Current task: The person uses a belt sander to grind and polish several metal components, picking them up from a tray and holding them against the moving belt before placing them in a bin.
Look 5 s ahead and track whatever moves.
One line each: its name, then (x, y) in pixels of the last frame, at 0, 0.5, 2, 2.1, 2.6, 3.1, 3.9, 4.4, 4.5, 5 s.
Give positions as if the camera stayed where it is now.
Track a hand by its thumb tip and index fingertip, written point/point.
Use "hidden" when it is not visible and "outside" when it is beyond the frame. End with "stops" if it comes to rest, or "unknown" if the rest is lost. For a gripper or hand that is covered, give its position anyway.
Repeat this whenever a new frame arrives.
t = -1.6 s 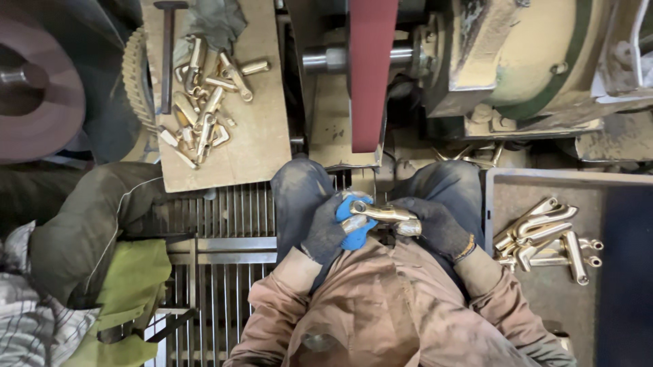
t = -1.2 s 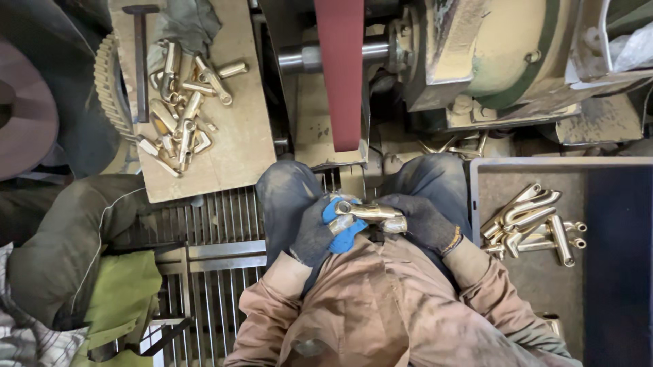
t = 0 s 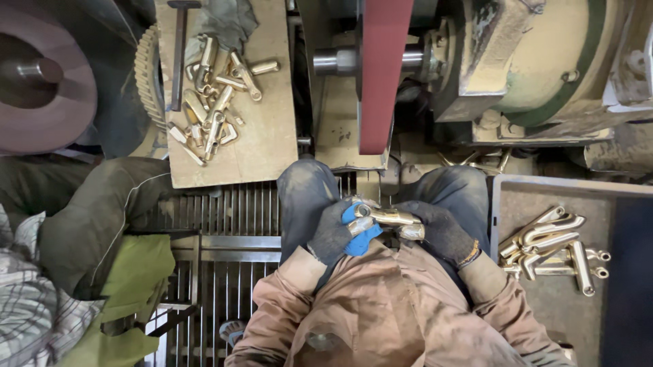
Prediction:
brass lever handle: (389, 216) (387, 216) (368, 179) (367, 174) (367, 161) (368, 180) (375, 178) (379, 178) (383, 178) (385, 174)
blue cloth: (359, 228) (358, 227) (341, 193) (339, 188) (341, 174) (348, 191) (359, 187) (361, 186) stops
left hand: (370, 221)/(373, 206) (365, 219)/(369, 206) (342, 178)/(344, 167) (340, 171)/(341, 161) (344, 156)/(345, 152) (354, 175)/(356, 170) (369, 170)/(370, 169) stops
right hand: (402, 227)/(394, 209) (399, 229)/(394, 208) (381, 189)/(370, 175) (380, 185)/(367, 176) (381, 169)/(373, 161) (375, 202)/(377, 182) (373, 195)/(377, 183) (379, 194)/(377, 187) (381, 194)/(380, 182) (387, 187)/(386, 169)

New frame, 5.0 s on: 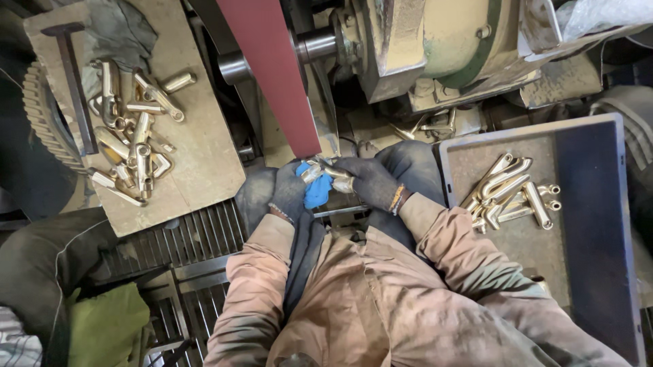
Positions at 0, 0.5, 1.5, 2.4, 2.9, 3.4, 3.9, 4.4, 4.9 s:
brass lever handle: (331, 170) (332, 166) (330, 153) (326, 155) (320, 155) (317, 178) (309, 161) (312, 162) (306, 160)
blue cloth: (316, 187) (319, 186) (314, 183) (312, 183) (309, 184) (295, 204) (291, 181) (298, 178) (292, 186)
left hand: (317, 166)/(321, 167) (317, 167)/(320, 163) (314, 165)/(321, 166) (312, 165)/(316, 162) (308, 164)/(314, 164) (291, 187)/(293, 177) (283, 159)/(286, 157) (290, 153)/(294, 156) (282, 161)/(287, 164)
right hand: (335, 184)/(330, 166) (343, 176)/(339, 160) (337, 154)/(338, 135) (334, 146)/(334, 140) (336, 150)/(333, 140) (333, 190)/(330, 169) (327, 166)/(318, 161) (325, 157)/(321, 162) (322, 170)/(317, 160)

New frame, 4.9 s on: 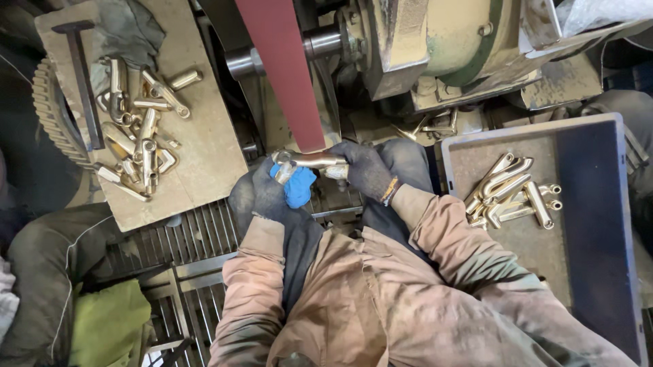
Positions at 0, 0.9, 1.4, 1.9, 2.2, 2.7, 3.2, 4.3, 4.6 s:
brass lever handle: (310, 159) (315, 177) (349, 190) (385, 183) (359, 196) (319, 168) (311, 158) (450, 173) (514, 187)
blue cloth: (296, 185) (298, 196) (307, 200) (313, 203) (321, 208) (303, 196) (301, 181) (330, 218) (327, 220)
left hand: (286, 159)/(292, 163) (289, 171)/(295, 171) (298, 173)/(300, 179) (312, 188)/(314, 175) (312, 181)/(322, 180) (300, 183)/(308, 171) (305, 164)/(312, 157) (317, 193)/(331, 187) (321, 201)/(331, 192)
right hand: (326, 169)/(322, 159) (337, 190)/(325, 179) (365, 215)/(357, 188) (401, 211)/(394, 196) (386, 218)/(372, 199) (343, 176)/(332, 165) (332, 152)/(324, 162) (493, 175)/(481, 161) (544, 188)/(541, 179)

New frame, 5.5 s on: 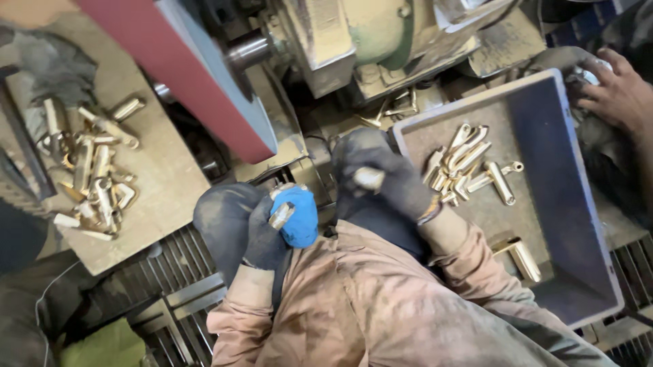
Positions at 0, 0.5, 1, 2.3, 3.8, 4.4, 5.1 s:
blue cloth: (296, 216) (296, 208) (296, 203) (295, 208) (304, 213) (238, 220) (209, 241)
left hand: (275, 199)/(292, 188) (286, 202)/(288, 181) (291, 211)/(286, 183) (286, 205)/(285, 188) (308, 216)/(298, 194) (240, 221)/(222, 210) (228, 243)/(205, 233)
right hand: (363, 171)/(355, 159) (307, 209)/(300, 189) (304, 205)/(297, 179) (303, 205)/(295, 184) (309, 208)/(299, 190) (310, 195)/(300, 182) (311, 196)/(302, 186)

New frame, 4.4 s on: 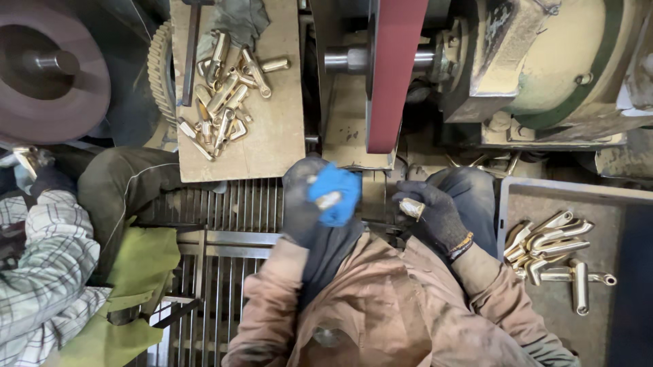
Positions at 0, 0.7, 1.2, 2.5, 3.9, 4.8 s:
blue cloth: (336, 194) (303, 199) (298, 221) (253, 174) (246, 158) (253, 152)
left hand: (338, 196)/(326, 179) (316, 208)/(304, 190) (312, 230)/(297, 208) (268, 174)/(255, 168) (256, 162)/(238, 146) (261, 159)/(250, 153)
right hand: (406, 204)/(400, 189) (405, 205)/(398, 193) (404, 205)/(397, 194) (396, 205)/(391, 196) stops

